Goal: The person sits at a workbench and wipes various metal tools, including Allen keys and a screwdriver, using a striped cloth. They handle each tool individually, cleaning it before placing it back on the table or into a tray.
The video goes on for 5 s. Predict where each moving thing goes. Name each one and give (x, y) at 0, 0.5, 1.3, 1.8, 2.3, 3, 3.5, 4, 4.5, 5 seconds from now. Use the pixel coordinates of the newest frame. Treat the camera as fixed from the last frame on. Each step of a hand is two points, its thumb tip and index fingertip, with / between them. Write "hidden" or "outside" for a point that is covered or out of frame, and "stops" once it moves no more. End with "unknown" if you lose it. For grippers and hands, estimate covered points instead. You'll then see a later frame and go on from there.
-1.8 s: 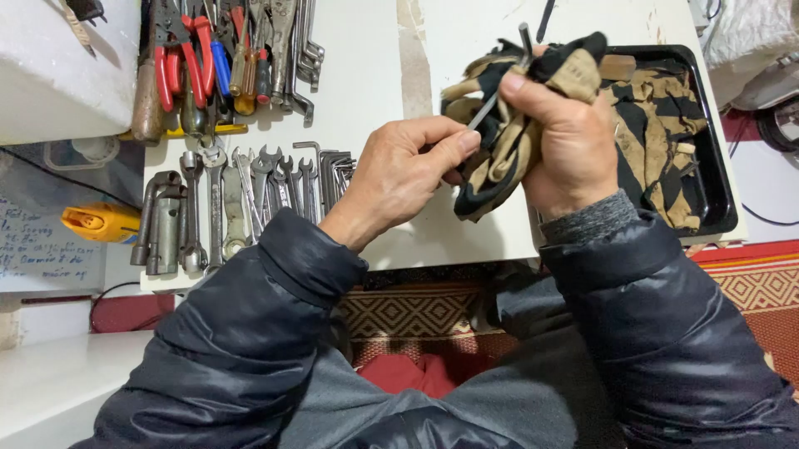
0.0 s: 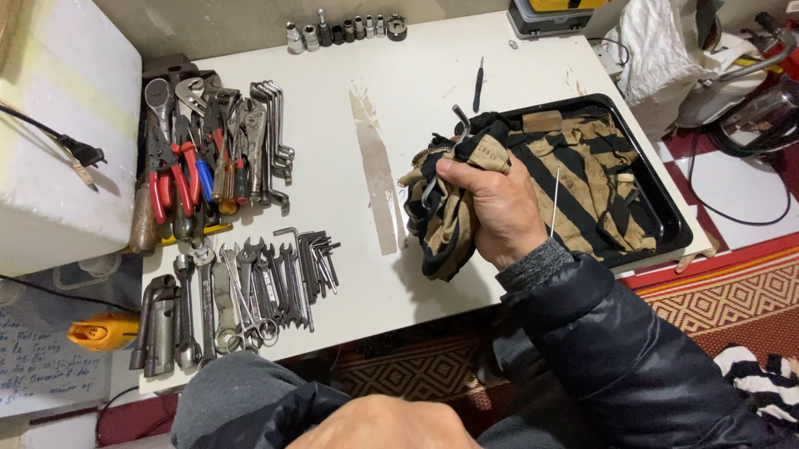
black and tan striped cloth: (452, 200) (448, 202) (441, 202) (465, 206) (462, 215) (448, 242) (448, 243) (418, 231) (420, 238) (424, 234)
bent metal Allen key: (443, 162) (439, 166) (432, 164) (456, 166) (452, 184) (417, 192) (410, 198) (387, 207) (384, 210) (390, 223)
right hand: (436, 170)/(453, 150) (433, 175)/(450, 154) (433, 180)/(439, 172) (454, 191)/(464, 182) (448, 194)/(457, 171) (425, 237)/(429, 204) (422, 242)/(422, 207) (405, 240)/(420, 215) (401, 257)/(403, 223) (400, 249)/(410, 225)

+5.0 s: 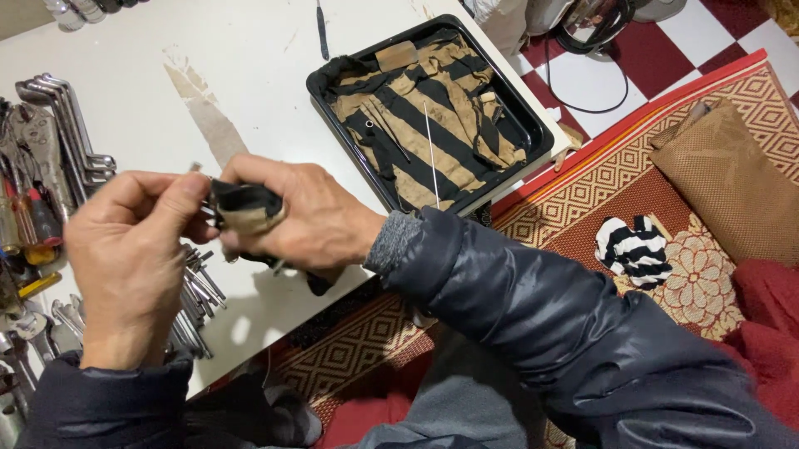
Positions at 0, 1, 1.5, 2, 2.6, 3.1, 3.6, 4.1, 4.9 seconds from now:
black and tan striped cloth: (252, 215) (231, 219) (260, 224) (254, 219) (216, 187) (233, 202) (233, 199) (252, 210) (240, 225)
bent metal Allen key: (210, 215) (179, 192) (223, 199) (217, 209) (196, 202) (211, 206) (203, 201) (215, 208) (210, 209)
left hand: (196, 181)/(195, 191) (168, 171)/(176, 181) (210, 184)/(212, 190) (193, 177)/(198, 185) (168, 172)/(178, 183) (196, 173)/(203, 182) (174, 169)/(179, 176) (191, 193)/(188, 183) (171, 186)/(168, 176)
right hand: (225, 242)/(231, 209) (216, 242)/(196, 215) (241, 219)/(243, 206) (241, 206)/(247, 210) (228, 186)/(213, 170) (231, 215)/(230, 199) (229, 205)/(209, 192) (252, 211)/(233, 204) (251, 219)/(238, 222)

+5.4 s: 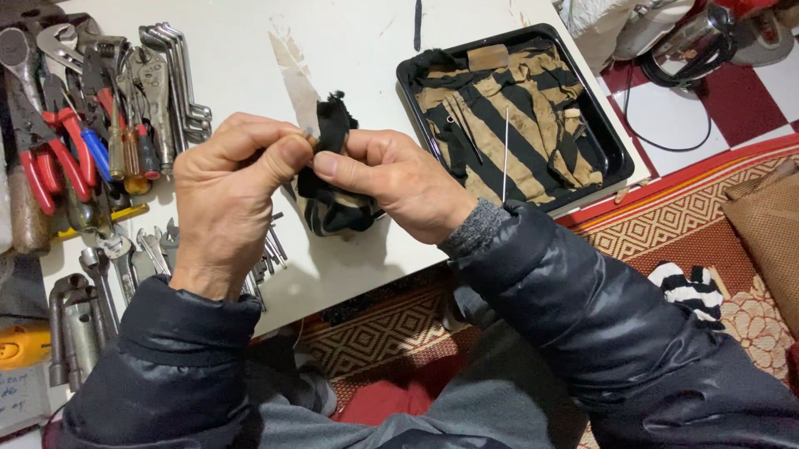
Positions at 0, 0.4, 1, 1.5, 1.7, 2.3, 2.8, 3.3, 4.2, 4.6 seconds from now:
black and tan striped cloth: (332, 181) (333, 193) (338, 188) (341, 188) (337, 190) (344, 188) (343, 203) (336, 196) stops
bent metal Allen key: (312, 156) (310, 167) (298, 169) (312, 158) (308, 166) (299, 164) (305, 155) (298, 164) (290, 157) (297, 151)
left hand: (302, 148)/(300, 137) (285, 136)/(285, 132) (272, 129)/(268, 127) (306, 157)/(303, 146) (303, 147)/(297, 143) (270, 137)/(271, 134) (300, 147)/(297, 143) (272, 132)/(270, 127) (280, 137)/(280, 130) (288, 139)/(292, 136)
right hand: (325, 168)/(314, 176) (339, 183)/(330, 189) (332, 185)/(323, 192) (325, 169)/(323, 186) (329, 173)/(314, 174) (331, 170)/(349, 189) (321, 166)/(346, 198) (339, 183)/(344, 190) (331, 178)/(329, 184) (323, 164)/(334, 188)

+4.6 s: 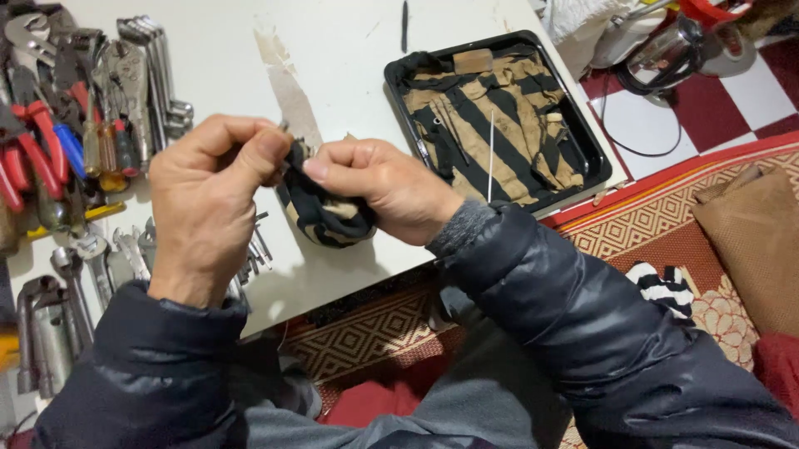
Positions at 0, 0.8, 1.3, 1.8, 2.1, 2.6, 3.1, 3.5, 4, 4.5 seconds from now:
black and tan striped cloth: (325, 200) (300, 209) (285, 202) (308, 198) (308, 206) (323, 129) (349, 145) (358, 147) (341, 142) (330, 159)
bent metal Allen key: (287, 152) (288, 153) (251, 154) (269, 146) (253, 133) (299, 171) (318, 164) (300, 137) (317, 151) (328, 120)
left hand: (279, 139)/(283, 136) (276, 146)/(275, 137) (207, 116)/(220, 110) (269, 138)/(295, 144) (254, 138)/(281, 125) (297, 164)/(325, 169) (303, 184)/(331, 183) (276, 152)/(307, 172) (314, 174)/(335, 158) (309, 170)/(323, 155)
right hand: (314, 166)/(325, 190) (296, 163)/(300, 190) (317, 181)/(322, 195) (297, 180)/(302, 199) (314, 197)/(293, 195) (335, 124)/(313, 95) (350, 119)/(349, 118) (382, 86)/(382, 119) (340, 111)/(322, 104) (318, 146)/(307, 130)

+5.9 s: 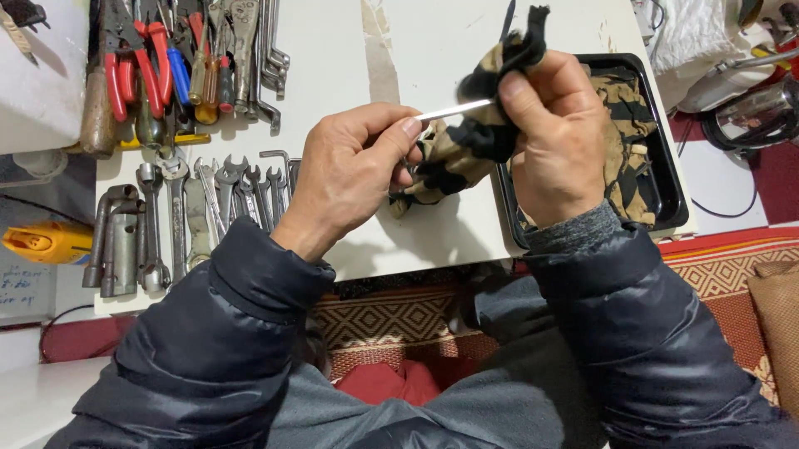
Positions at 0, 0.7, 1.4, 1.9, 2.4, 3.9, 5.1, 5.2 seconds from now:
black and tan striped cloth: (472, 131) (461, 142) (453, 153) (465, 132) (462, 143) (426, 129) stops
bent metal Allen key: (447, 112) (448, 128) (429, 136) (440, 116) (445, 126) (455, 111) (465, 88) (469, 86)
left hand: (410, 129)/(429, 126) (409, 121)/(422, 139) (397, 117)/(406, 145) (393, 114)/(408, 136) (397, 106)/(417, 131) (443, 178)/(456, 185) (445, 169)/(448, 178) (445, 166)/(444, 180)
right hand: (506, 84)/(509, 57) (507, 92)/(500, 79) (476, 119)/(482, 110) (523, 77)/(500, 63) (510, 84)/(499, 70) (459, 122)/(489, 102) (457, 121)/(476, 74) (458, 117)/(475, 69)

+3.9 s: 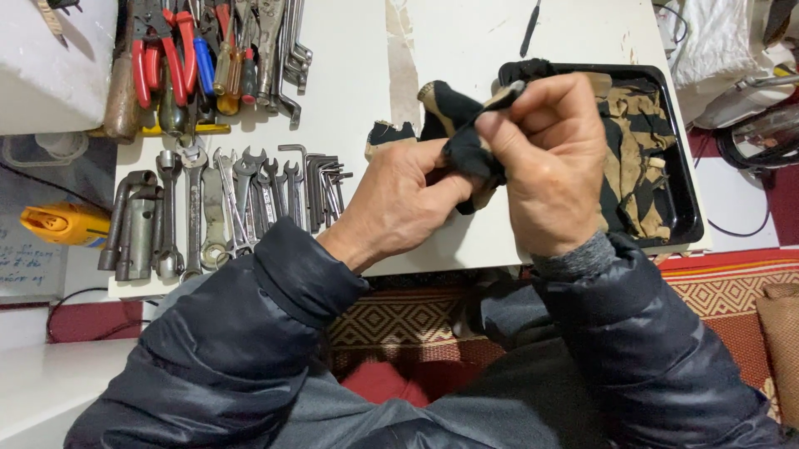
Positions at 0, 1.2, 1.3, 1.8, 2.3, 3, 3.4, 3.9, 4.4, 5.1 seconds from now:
black and tan striped cloth: (456, 131) (455, 133) (456, 130) (465, 118) (503, 125) (485, 140) (508, 114) (486, 133) (488, 151) (493, 153)
bent metal Allen key: (487, 115) (499, 92) (503, 90) (490, 143) (457, 119) (476, 167) (469, 146) (476, 152) (476, 141) (478, 139)
left hand: (470, 181)/(482, 189) (473, 172)/(474, 181) (473, 169)/(470, 182) (486, 171)/(496, 190) (465, 164)/(475, 144) (470, 189)/(476, 204) (464, 178)/(471, 189) (475, 182)/(482, 195) (461, 171)/(472, 178) (463, 165)/(470, 178)
right hand: (490, 126)/(522, 108) (487, 125)/(508, 80) (488, 121)/(509, 75) (517, 103)/(533, 67) (566, 78)/(556, 73) (514, 104)/(510, 94) (571, 82)/(570, 65) (508, 120)/(512, 90) (518, 106)/(514, 134) (529, 98)/(510, 128)

